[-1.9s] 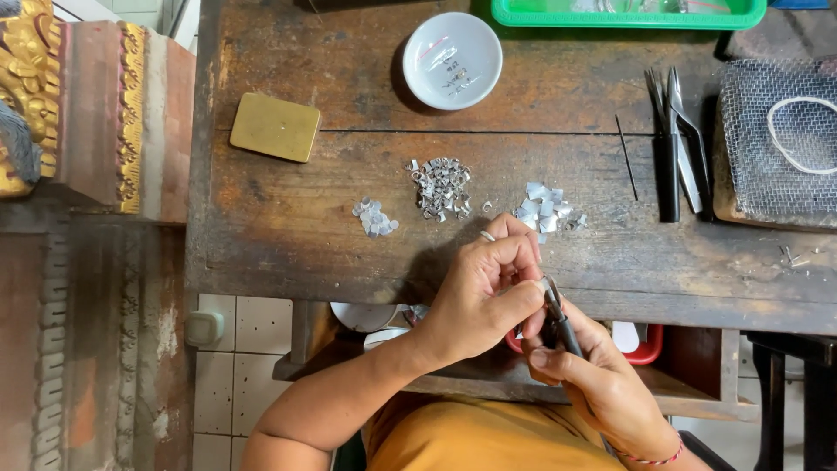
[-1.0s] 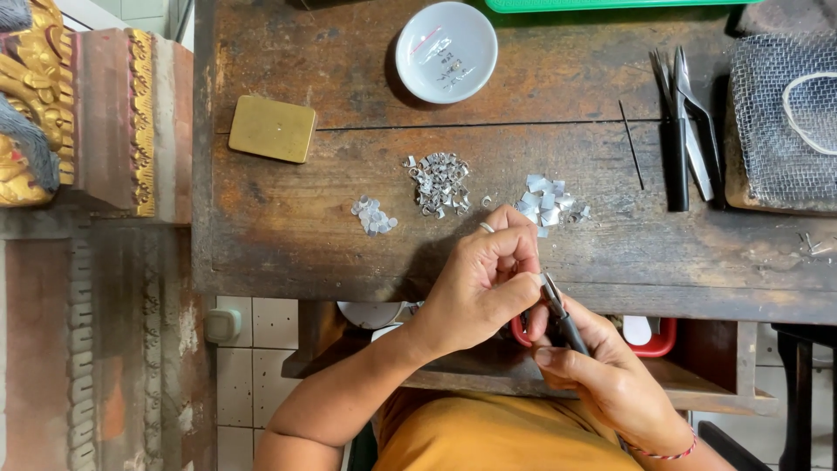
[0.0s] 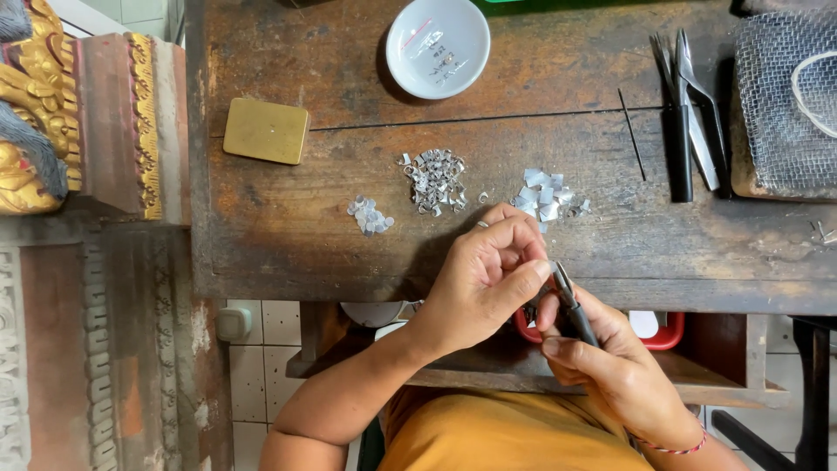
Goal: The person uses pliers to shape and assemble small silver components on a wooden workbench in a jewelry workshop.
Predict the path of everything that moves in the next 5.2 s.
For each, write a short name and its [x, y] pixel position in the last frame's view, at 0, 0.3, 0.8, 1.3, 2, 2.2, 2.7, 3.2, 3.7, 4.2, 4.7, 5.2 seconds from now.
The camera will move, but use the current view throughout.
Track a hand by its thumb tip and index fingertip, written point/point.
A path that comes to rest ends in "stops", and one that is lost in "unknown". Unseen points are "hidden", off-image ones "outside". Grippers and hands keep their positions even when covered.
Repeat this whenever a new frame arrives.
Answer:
black-handled metal snips: [574, 307] [568, 310] [566, 314] [572, 310] [565, 317] [564, 318] [570, 311] [564, 314] [564, 316] [564, 323] [562, 324] [571, 309]
small silver disc: [551, 266] [545, 272] [540, 275] [550, 269] [535, 282] [535, 281] [545, 269] [537, 277] [534, 280] [531, 285] [528, 288] [539, 270]
left hand: [545, 268]/[537, 276] [543, 276]/[530, 293] [540, 272]/[525, 288] [546, 275]/[539, 280] [541, 284]/[520, 294] [538, 286]/[519, 292] [545, 272]/[531, 284] [528, 290]/[518, 298] [531, 288]/[516, 297] [528, 297]/[514, 298] [526, 301]/[511, 300] [541, 270]/[522, 291]
right hand: [545, 342]/[547, 332] [540, 342]/[538, 330] [540, 350]/[541, 340] [542, 341]/[548, 335] [539, 351]/[542, 346] [540, 355]/[545, 344] [539, 339]/[542, 333] [534, 342]/[533, 333] [538, 347]/[541, 343] [542, 355]/[535, 345] [542, 360]/[539, 349] [543, 339]/[542, 330]

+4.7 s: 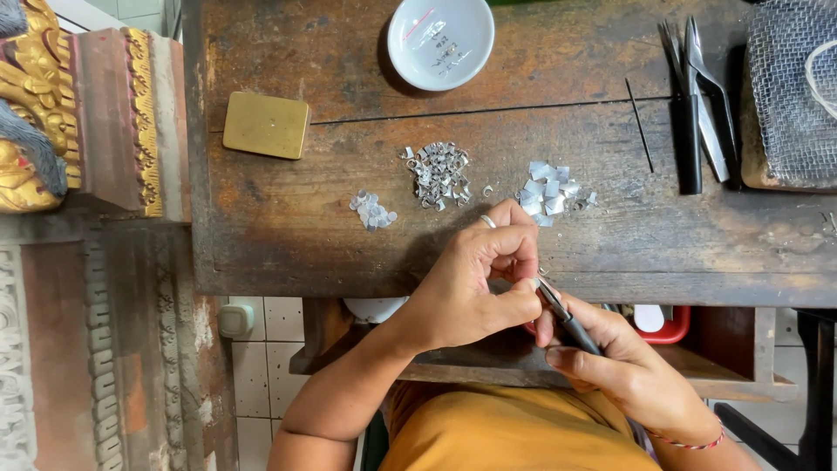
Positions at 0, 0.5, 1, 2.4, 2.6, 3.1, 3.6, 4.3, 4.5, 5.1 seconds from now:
black-handled metal snips: [568, 319] [577, 304] [585, 292] [567, 311] [567, 312] [581, 305] [572, 309] [574, 302] [602, 300] [622, 218]
small silver disc: [535, 283] [546, 264] [553, 255] [545, 275] [543, 276] [563, 263] [552, 273] [548, 266] [517, 239] [513, 197]
left hand: [532, 296]/[517, 296] [548, 264]/[529, 286] [551, 263]/[539, 270] [538, 276]/[528, 287] [543, 279]/[529, 291] [558, 271]/[550, 277] [550, 278]/[538, 292] [540, 269]/[532, 281] [514, 236]/[506, 258] [511, 212]/[488, 200]
right hand: [548, 356]/[545, 345] [549, 334]/[548, 325] [555, 323]/[555, 312] [547, 346]/[538, 331] [548, 349]/[541, 337] [553, 331]/[552, 326] [546, 339]/[536, 320] [551, 343]/[550, 328] [574, 338]/[573, 327] [623, 220]/[595, 189]

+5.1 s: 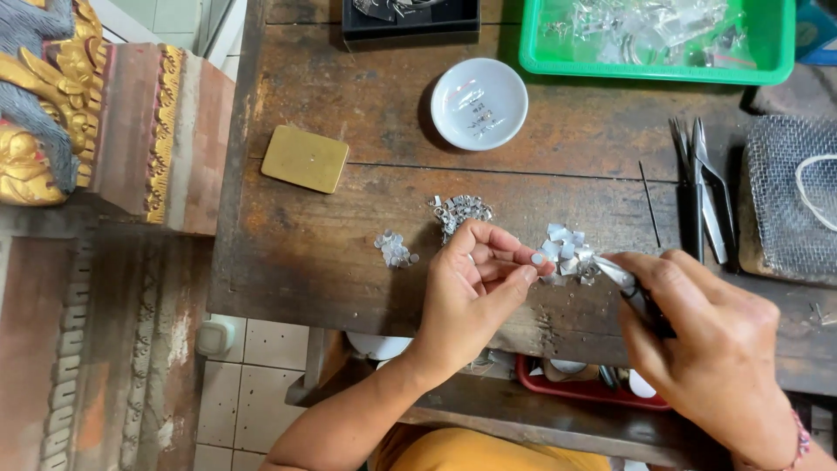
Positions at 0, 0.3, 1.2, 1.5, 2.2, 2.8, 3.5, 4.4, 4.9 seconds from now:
black-handled metal snips: [637, 290] [609, 294] [585, 303] [588, 306] [615, 303] [613, 298] [611, 299] [612, 304] [636, 317]
small silver disc: [538, 259] [540, 262] [540, 272] [543, 272] [545, 272] [543, 269] [550, 272] [548, 264] [538, 262]
left hand: [534, 272]/[515, 259] [534, 267]/[517, 256] [541, 279]/[519, 267] [542, 280]/[520, 268] [550, 284]/[549, 266] [539, 280]/[540, 252] [548, 282]/[537, 257] [547, 278]/[535, 257] [539, 276]/[527, 255]
right hand: [637, 292]/[614, 261] [612, 293]/[591, 261] [594, 310]/[571, 271] [598, 316]/[573, 276] [626, 306]/[597, 270] [623, 305]/[592, 267] [620, 305]/[595, 266] [617, 298]/[593, 269] [610, 324]/[595, 315]

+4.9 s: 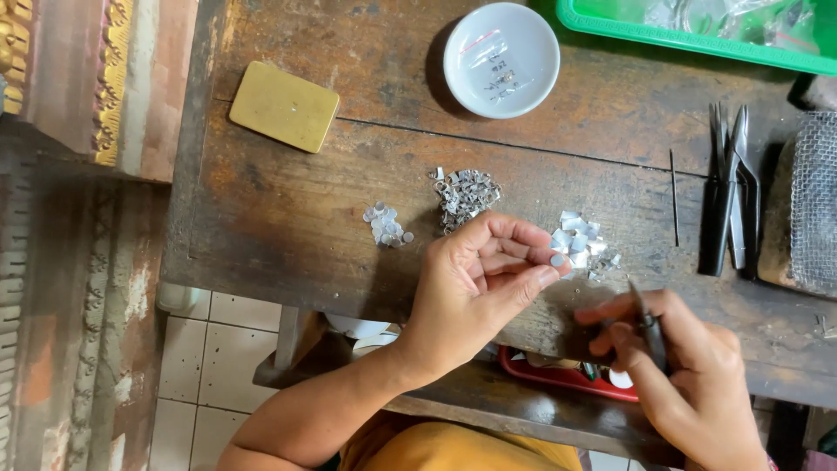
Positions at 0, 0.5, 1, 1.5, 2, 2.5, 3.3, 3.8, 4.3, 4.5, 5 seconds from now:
black-handled metal snips: [649, 324] [645, 326] [620, 318] [612, 315] [606, 314] [602, 315] [597, 311] [599, 322] stops
small silver disc: [557, 260] [562, 271] [572, 284] [569, 280] [568, 283] [570, 288] [572, 289] [573, 293] [573, 291] [568, 294] [568, 297]
left hand: [555, 276]/[545, 251] [566, 287]/[560, 266] [565, 290]/[566, 278] [565, 285]/[569, 269] [570, 294]/[569, 268] [571, 298]/[570, 270] [570, 297]/[557, 259] [572, 304]/[557, 264] [569, 300]/[555, 269] stops
right hand: [619, 329]/[603, 318] [627, 312]/[625, 290] [629, 316]/[605, 281] [619, 314]/[602, 270] [612, 318]/[596, 271] [609, 318]/[592, 275] [603, 318]/[593, 274] [599, 328]/[587, 283] [606, 330]/[589, 282] [609, 324]/[591, 278] [604, 324]/[589, 279]

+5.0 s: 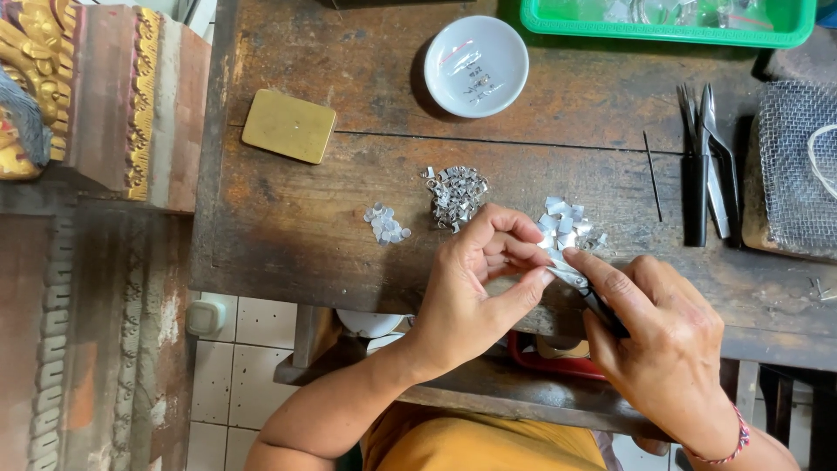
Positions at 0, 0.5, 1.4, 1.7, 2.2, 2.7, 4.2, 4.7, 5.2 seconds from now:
left hand: [549, 275]/[536, 246] [553, 278]/[537, 244] [559, 275]/[537, 243] [556, 272]/[535, 240] [559, 271]/[542, 244] [558, 271]/[533, 235] [556, 269]/[528, 238] [553, 266]/[553, 237] [556, 267]/[583, 257]
right hand: [596, 298]/[575, 255] [593, 309]/[573, 263] [596, 306]/[576, 258] [593, 313]/[574, 265] [598, 314]/[574, 269] [595, 313]/[576, 260] [597, 321]/[574, 262] [600, 323]/[575, 259] [604, 328]/[581, 264]

